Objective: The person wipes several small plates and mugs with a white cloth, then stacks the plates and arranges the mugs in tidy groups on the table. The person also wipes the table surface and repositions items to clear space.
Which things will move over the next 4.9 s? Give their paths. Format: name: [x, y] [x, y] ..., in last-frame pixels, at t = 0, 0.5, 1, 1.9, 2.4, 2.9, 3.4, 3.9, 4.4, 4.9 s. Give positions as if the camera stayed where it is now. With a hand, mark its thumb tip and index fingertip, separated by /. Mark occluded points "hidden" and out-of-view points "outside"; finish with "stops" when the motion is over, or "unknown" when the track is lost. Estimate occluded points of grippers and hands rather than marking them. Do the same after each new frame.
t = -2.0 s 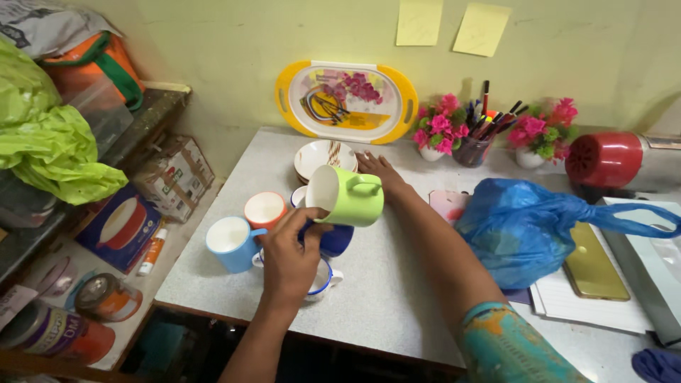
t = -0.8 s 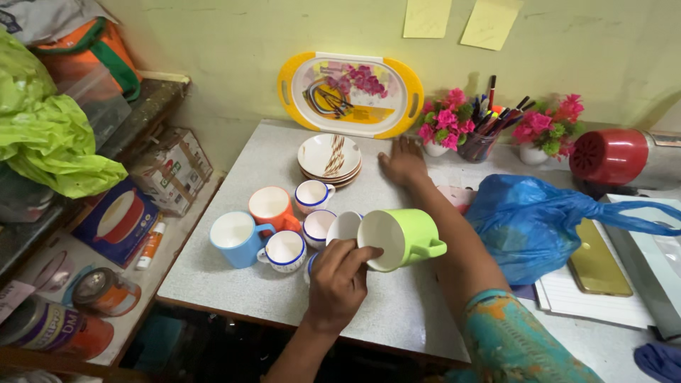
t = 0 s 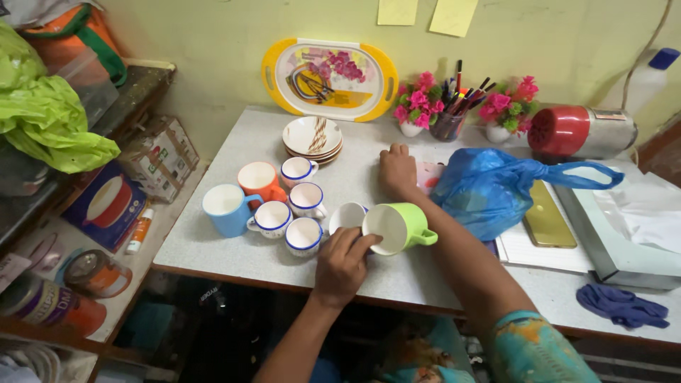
green mug: [396, 228] [388, 195] [384, 196] [377, 183] stops
dark blue mug: [349, 221] [342, 190] [342, 184] [339, 190] stops
small white cloth: [409, 152] [438, 160] [433, 145] [381, 128] [376, 130] [371, 131] [364, 128] [344, 127] [356, 159] hidden
left hand: [361, 248]/[376, 236] [366, 203]/[369, 201] [364, 200]/[370, 193] [331, 223]/[322, 212] [329, 225]/[322, 219] [325, 226]/[320, 221] stops
right hand: [384, 166]/[386, 161] [444, 135]/[444, 132] [414, 166]/[419, 161] [379, 155]/[376, 136] [369, 132]/[379, 116] [381, 151]/[367, 134] [374, 139]/[367, 126] [358, 142]/[345, 139] [374, 165]/[366, 165] [401, 167]/[393, 163]

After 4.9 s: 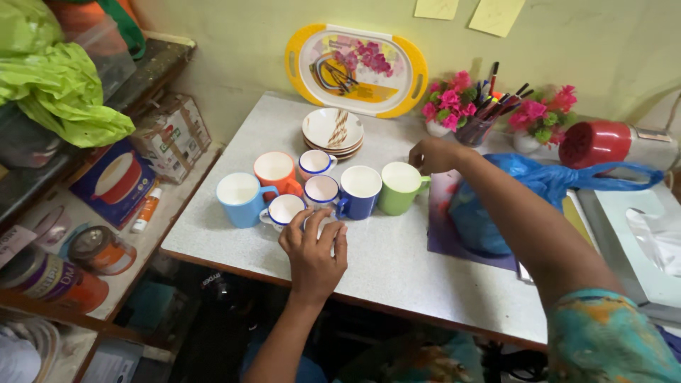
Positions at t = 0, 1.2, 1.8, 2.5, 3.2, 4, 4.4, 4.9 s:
small white cloth: hidden [395, 148] [481, 146] [447, 150] hidden hidden [502, 294] [442, 294]
left hand: [343, 232]/[340, 226] [341, 230]/[337, 227] [342, 233]/[338, 229] [271, 316]/[253, 306] outside [232, 358]/[233, 362] [346, 309]/[345, 307] [366, 308]/[366, 284]
right hand: [422, 173]/[413, 168] [415, 162]/[409, 151] [492, 144]/[498, 141] [468, 157]/[462, 143] [380, 268]/[371, 251] [406, 298]/[396, 281] [509, 309]/[499, 293] [443, 325]/[438, 303]

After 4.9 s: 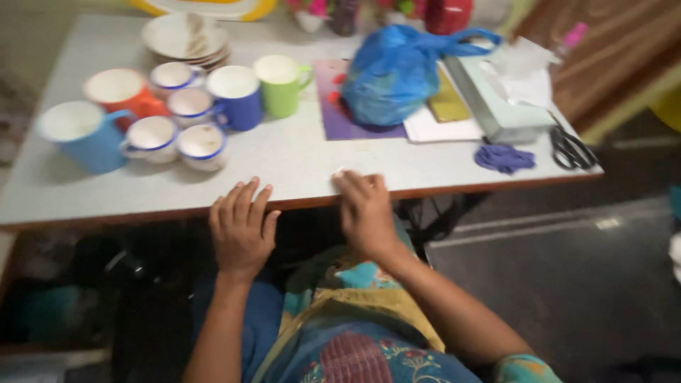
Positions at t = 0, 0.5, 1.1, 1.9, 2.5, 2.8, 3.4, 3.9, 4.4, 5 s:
green mug: [280, 85] [280, 85] [280, 85] [280, 85] [280, 85] [280, 85] [280, 85] [280, 85] [283, 76] [316, 33]
small white cloth: [340, 173] [326, 173] [74, 206] [1, 221] [129, 215] [288, 207] [429, 249] hidden hidden hidden
left hand: [275, 211]/[266, 187] [102, 244]/[62, 212] [58, 257]/outside [69, 274]/[57, 258] [131, 232]/[125, 221] [265, 216]/[261, 216] [340, 202]/[334, 204] [301, 140]/[296, 138] [319, 122]/[281, 97] [317, 33]/[284, 18]
right hand: [349, 200]/[338, 182] [316, 200]/[323, 170] [100, 257]/[71, 205] [73, 254]/outside [161, 246]/[130, 226] [311, 227]/[287, 206] [423, 240]/[427, 224] [290, 117]/[312, 48] [291, 79]/[303, 73] [325, 42]/[330, 44]

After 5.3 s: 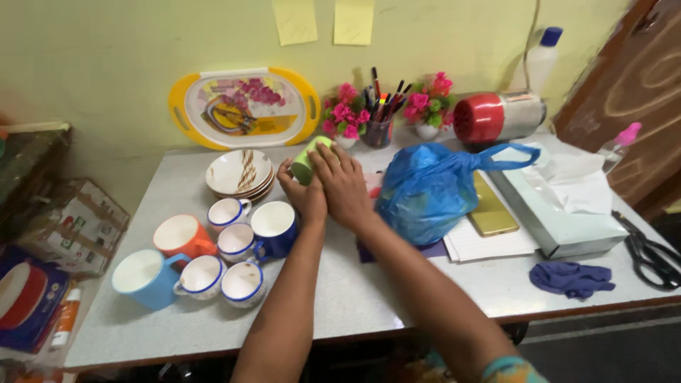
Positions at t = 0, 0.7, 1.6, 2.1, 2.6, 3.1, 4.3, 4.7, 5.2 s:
green mug: [312, 159] [303, 153] [229, 149] stops
dark blue mug: [275, 228] [275, 228] [275, 228] [293, 138] [284, 151] [279, 153] [267, 152] [264, 154] [216, 154]
left hand: [318, 163]/[290, 159] [335, 194]/[312, 183] [356, 197]/[326, 174] [326, 165]/[325, 163] [305, 152]/[260, 137] [304, 160]/[256, 145] [300, 170]/[248, 172] [304, 180]/[266, 177] [307, 178]/[274, 160]
right hand: [320, 185]/[311, 151] [309, 166]/[305, 126] [282, 252]/[230, 222] [291, 166]/[298, 122] [302, 165]/[300, 132] [267, 169]/[277, 135] [262, 152]/[273, 128] [256, 147]/[270, 127] [188, 242]/[137, 218]

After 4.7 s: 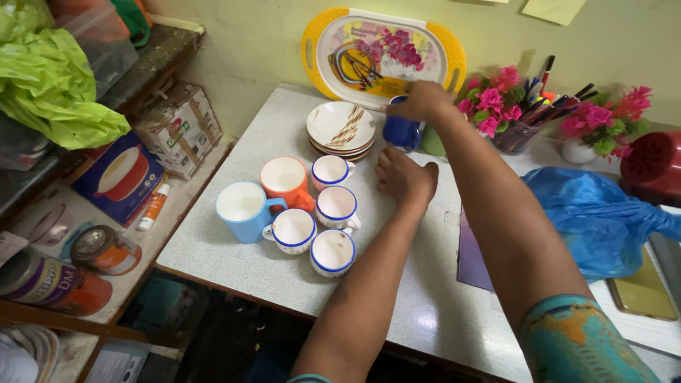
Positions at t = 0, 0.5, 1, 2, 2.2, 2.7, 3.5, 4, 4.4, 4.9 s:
orange mug: [286, 182] [286, 182] [306, 128] [420, 118] [424, 117] [406, 115] [390, 109] [377, 99] [377, 108] [381, 111]
stack of small patterned plates: [340, 129] [340, 129] [341, 129] [343, 129] [339, 129] [322, 126] stops
left hand: [430, 167]/[389, 148] [439, 167]/[411, 135] [446, 155]/[412, 128] [457, 130]/[384, 106] [461, 129]/[386, 106] [445, 123]/[370, 109] [437, 156]/[374, 134] [440, 182]/[405, 157] stops
right hand: [387, 111]/[407, 92] [303, 198]/[262, 155] [313, 155]/[301, 94] [466, 129]/[395, 114] [464, 134]/[389, 115] [422, 129]/[379, 115] [383, 120]/[396, 76] [369, 104]/[383, 74] [372, 114]/[380, 83] [406, 122]/[410, 91]

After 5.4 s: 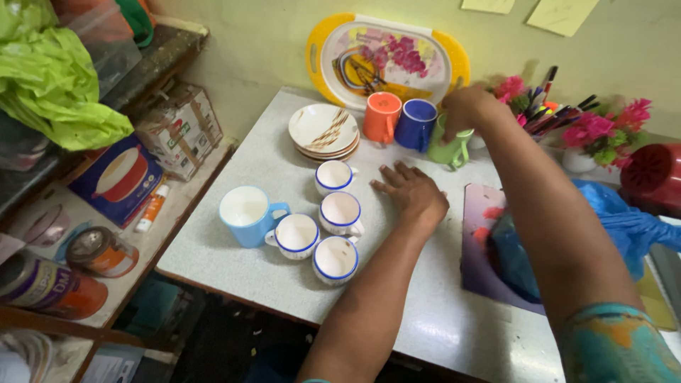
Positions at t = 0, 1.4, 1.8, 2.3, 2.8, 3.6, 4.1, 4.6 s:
green mug: [449, 141] [457, 133] [457, 133] [457, 133] [457, 133] [457, 133] [457, 133] [453, 126]
light blue mug: [247, 216] [256, 182] [449, 137] [432, 154] [437, 160] [430, 159] [432, 158] [438, 165]
pen holder with pens: [532, 130] [532, 130] [532, 130] [534, 143] [550, 146] [568, 147] stops
white pot with pink flowers: [508, 98] [508, 98] [508, 98] [508, 98] [508, 98] [504, 121] [515, 128] [522, 124]
left hand: [442, 194]/[408, 166] [442, 195]/[415, 168] [405, 144]/[427, 138] [430, 142]/[431, 140] [446, 149]/[436, 146] [443, 147]/[426, 143] [447, 149]/[424, 143] [452, 158]/[421, 148]
right hand: [446, 146]/[445, 112] [260, 214]/[250, 150] [448, 141]/[487, 119] [503, 170]/[509, 150] [517, 172]/[528, 138] [528, 106]/[527, 102] [528, 109]/[529, 96] [451, 146]/[441, 124]

